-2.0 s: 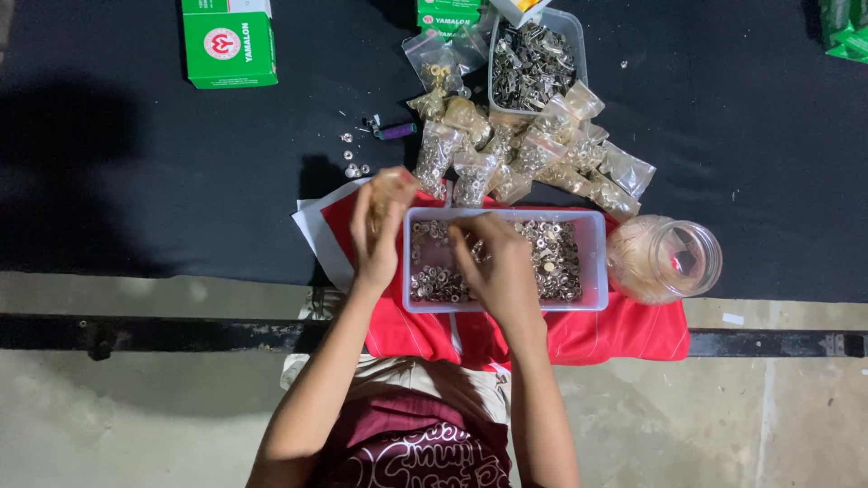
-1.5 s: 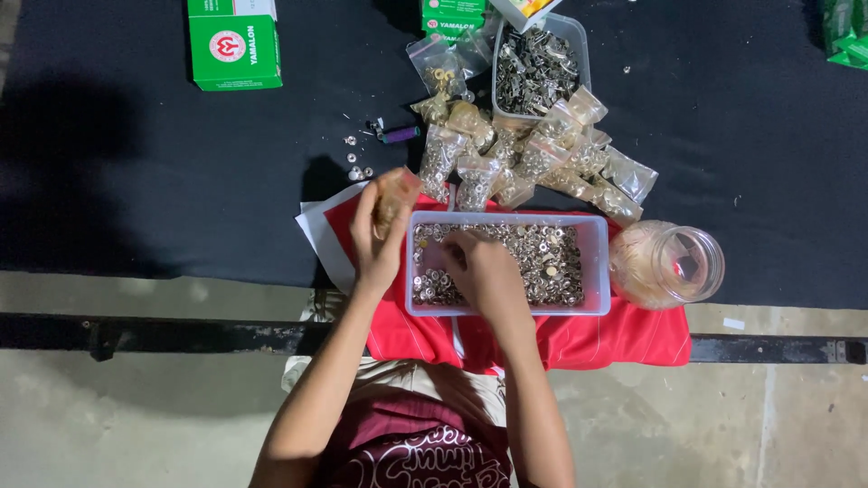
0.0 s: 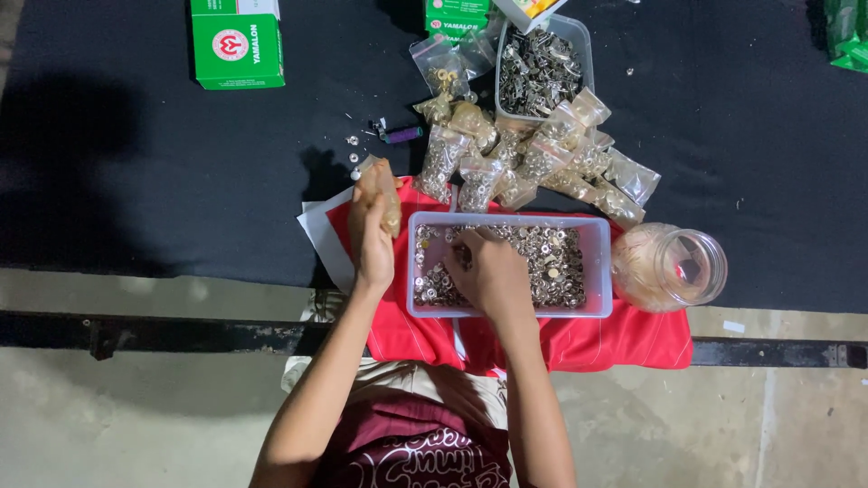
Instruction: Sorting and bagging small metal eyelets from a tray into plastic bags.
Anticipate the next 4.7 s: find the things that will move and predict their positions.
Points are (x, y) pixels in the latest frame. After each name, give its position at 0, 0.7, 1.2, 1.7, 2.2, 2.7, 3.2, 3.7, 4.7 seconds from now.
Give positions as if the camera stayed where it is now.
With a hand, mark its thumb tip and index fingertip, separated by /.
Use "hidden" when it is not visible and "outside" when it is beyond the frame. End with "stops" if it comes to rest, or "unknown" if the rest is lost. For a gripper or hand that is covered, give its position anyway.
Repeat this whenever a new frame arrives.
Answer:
small clear zip bag of gold eyelets: (381, 194) (380, 191) (380, 191) (378, 193) (382, 194) (383, 193) (384, 193) (388, 194) (412, 212)
left hand: (375, 192)/(375, 167) (383, 187)/(359, 174) (390, 190)/(371, 176) (389, 192)/(371, 177) (396, 193)/(374, 175) (397, 193)/(377, 173) (403, 198)/(379, 176) (405, 200)/(381, 178) (441, 223)/(418, 200)
right hand: (451, 256)/(452, 245) (422, 245)/(421, 235) (423, 244)/(418, 236) (420, 248)/(417, 239) (438, 249)/(434, 240) (432, 250)/(427, 241) (435, 254)/(432, 244) (432, 250)/(421, 239) (475, 238)/(475, 230)

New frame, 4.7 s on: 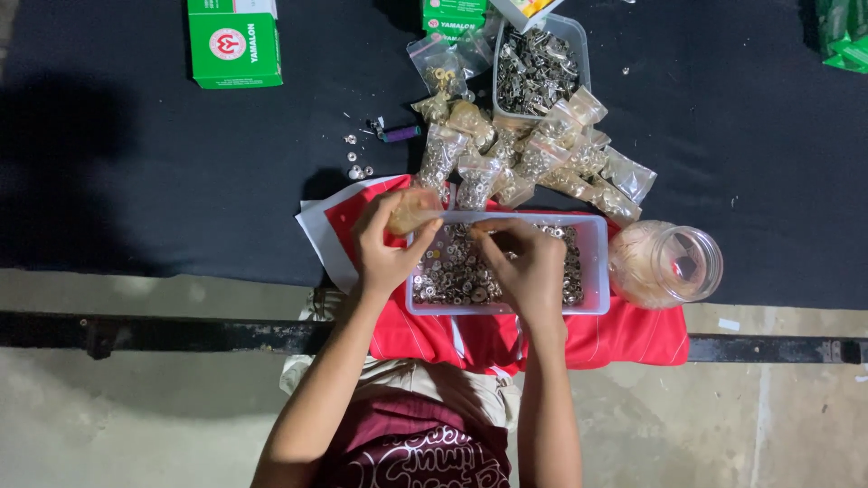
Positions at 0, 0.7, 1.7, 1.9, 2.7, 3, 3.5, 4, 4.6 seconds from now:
small clear zip bag of gold eyelets: (412, 210) (373, 189) (377, 191) (378, 192) (396, 178) (441, 152) (419, 147) (418, 148) (426, 154)
left hand: (441, 221)/(418, 198) (375, 189)/(363, 177) (359, 188)/(359, 174) (366, 193)/(353, 180) (395, 174)/(389, 151) (444, 150)/(443, 141) (412, 143)/(424, 126) (404, 142)/(418, 129) (410, 148)/(429, 130)
right hand: (475, 236)/(475, 228) (448, 257)/(441, 247) (432, 271)/(424, 261) (428, 272)/(420, 264) (529, 267)/(523, 255) (507, 268)/(503, 256) (546, 251)/(539, 237) (501, 273)/(490, 263) (462, 263)/(457, 247)

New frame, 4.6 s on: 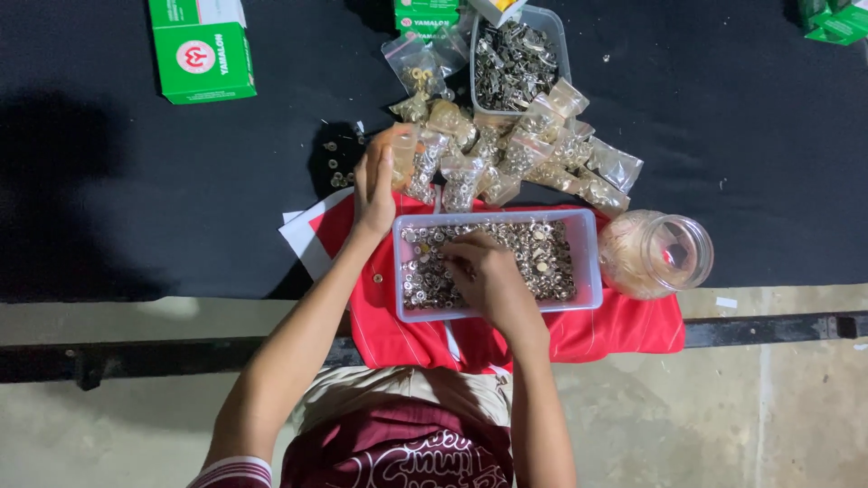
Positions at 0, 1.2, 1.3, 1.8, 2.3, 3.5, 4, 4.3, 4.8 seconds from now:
small clear zip bag of gold eyelets: (401, 157) (401, 158) (400, 159) (404, 163) (399, 157) (424, 197) (406, 177) (374, 146) (385, 163)
left hand: (384, 152)/(403, 132) (380, 157)/(398, 143) (379, 159)/(397, 143) (392, 157)/(408, 145) (398, 159)/(410, 141) (444, 210)/(444, 182) (417, 176)/(430, 159) (353, 142)/(385, 116) (387, 149)/(387, 134)
right hand: (446, 267)/(439, 251) (456, 241)/(460, 231) (456, 244)/(458, 232) (460, 254)/(454, 233) (467, 250)/(468, 226) (461, 206)/(449, 174) (469, 200)/(462, 183) (439, 263)/(425, 250) (407, 255)/(396, 239)

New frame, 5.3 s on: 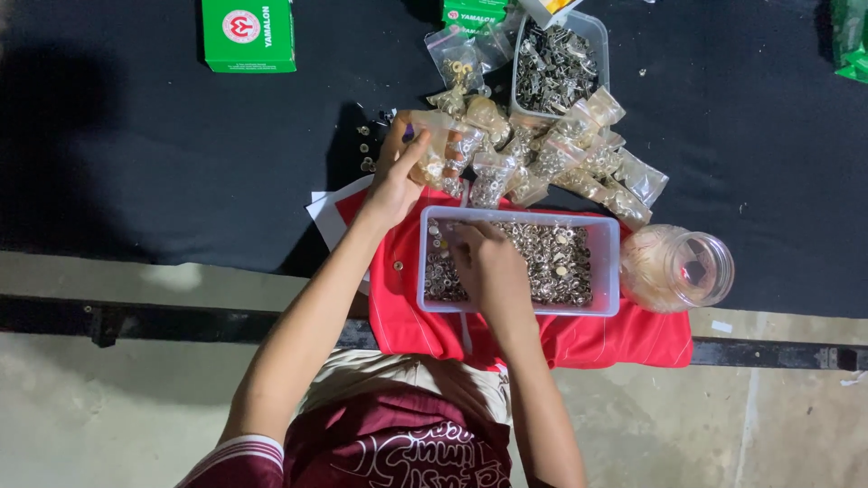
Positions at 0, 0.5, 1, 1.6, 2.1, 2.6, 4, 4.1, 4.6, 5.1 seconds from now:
small clear zip bag of gold eyelets: (434, 150) (441, 154) (444, 156) stops
left hand: (423, 133)/(424, 118) (427, 135)/(429, 123) (433, 140)/(442, 119) (436, 143)/(445, 118) (437, 145)/(446, 117) (432, 143)/(456, 120) (444, 133)/(451, 127) (448, 137)/(452, 129) (449, 142)/(452, 136) (450, 146)/(453, 138)
right hand: (450, 250)/(451, 234) (440, 249)/(437, 231) (440, 247)/(437, 238) (428, 245)/(427, 232) (435, 256)/(437, 240) (439, 257)/(452, 228) (441, 265)/(436, 243) (441, 254)/(434, 236) stops

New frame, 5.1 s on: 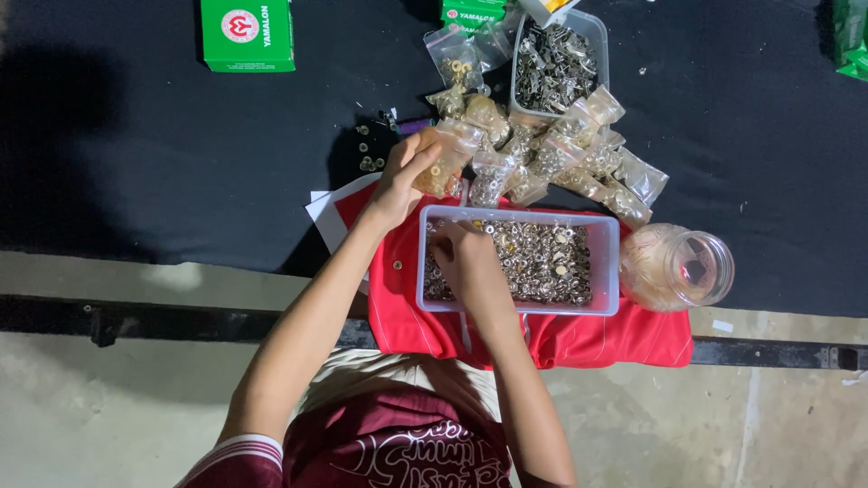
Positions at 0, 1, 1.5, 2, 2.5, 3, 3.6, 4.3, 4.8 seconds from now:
small clear zip bag of gold eyelets: (446, 159) (467, 182) (455, 167) (447, 166) (446, 164) (445, 162) (456, 179) (450, 160) (449, 154)
left hand: (446, 145)/(450, 137) (473, 180)/(482, 156) (447, 151)/(438, 147) (442, 145)/(450, 139) (446, 144)/(450, 136) (442, 144)/(450, 137) (465, 166)/(478, 156) (443, 147)/(448, 158) (429, 137)/(448, 152)
right hand: (434, 250)/(429, 240) (495, 180)/(495, 171) (495, 215)/(492, 210) (428, 254)/(425, 225) (424, 246)/(420, 227) (433, 247)/(429, 236) (483, 186)/(469, 172) (489, 266)/(512, 250) (427, 293)/(425, 288)

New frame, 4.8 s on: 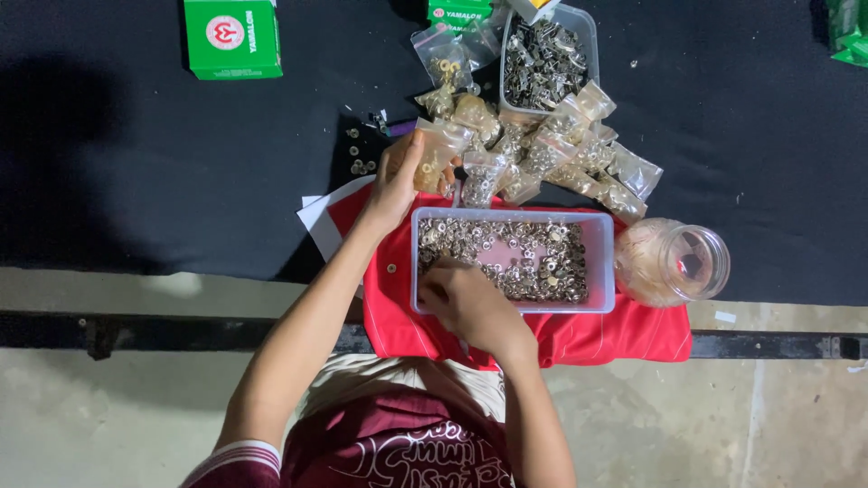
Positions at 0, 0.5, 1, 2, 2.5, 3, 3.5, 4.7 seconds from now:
small clear zip bag of gold eyelets: (435, 156) (432, 155) (433, 155) (442, 159) (438, 161) (435, 160) (441, 162) (451, 195)
left hand: (414, 140)/(434, 154) (421, 147)/(420, 145) (431, 154)/(419, 142) (419, 148)/(426, 140) (423, 150)/(428, 139) (427, 145)/(432, 135) (419, 141)/(452, 141) (466, 189)/(481, 175)
right hand: (419, 297)/(416, 292) (485, 263)/(487, 243) (425, 298)/(431, 248) (446, 286)/(437, 274) (436, 289)/(433, 259) (441, 287)/(439, 272) (439, 283)/(436, 278) (484, 197)/(474, 189)

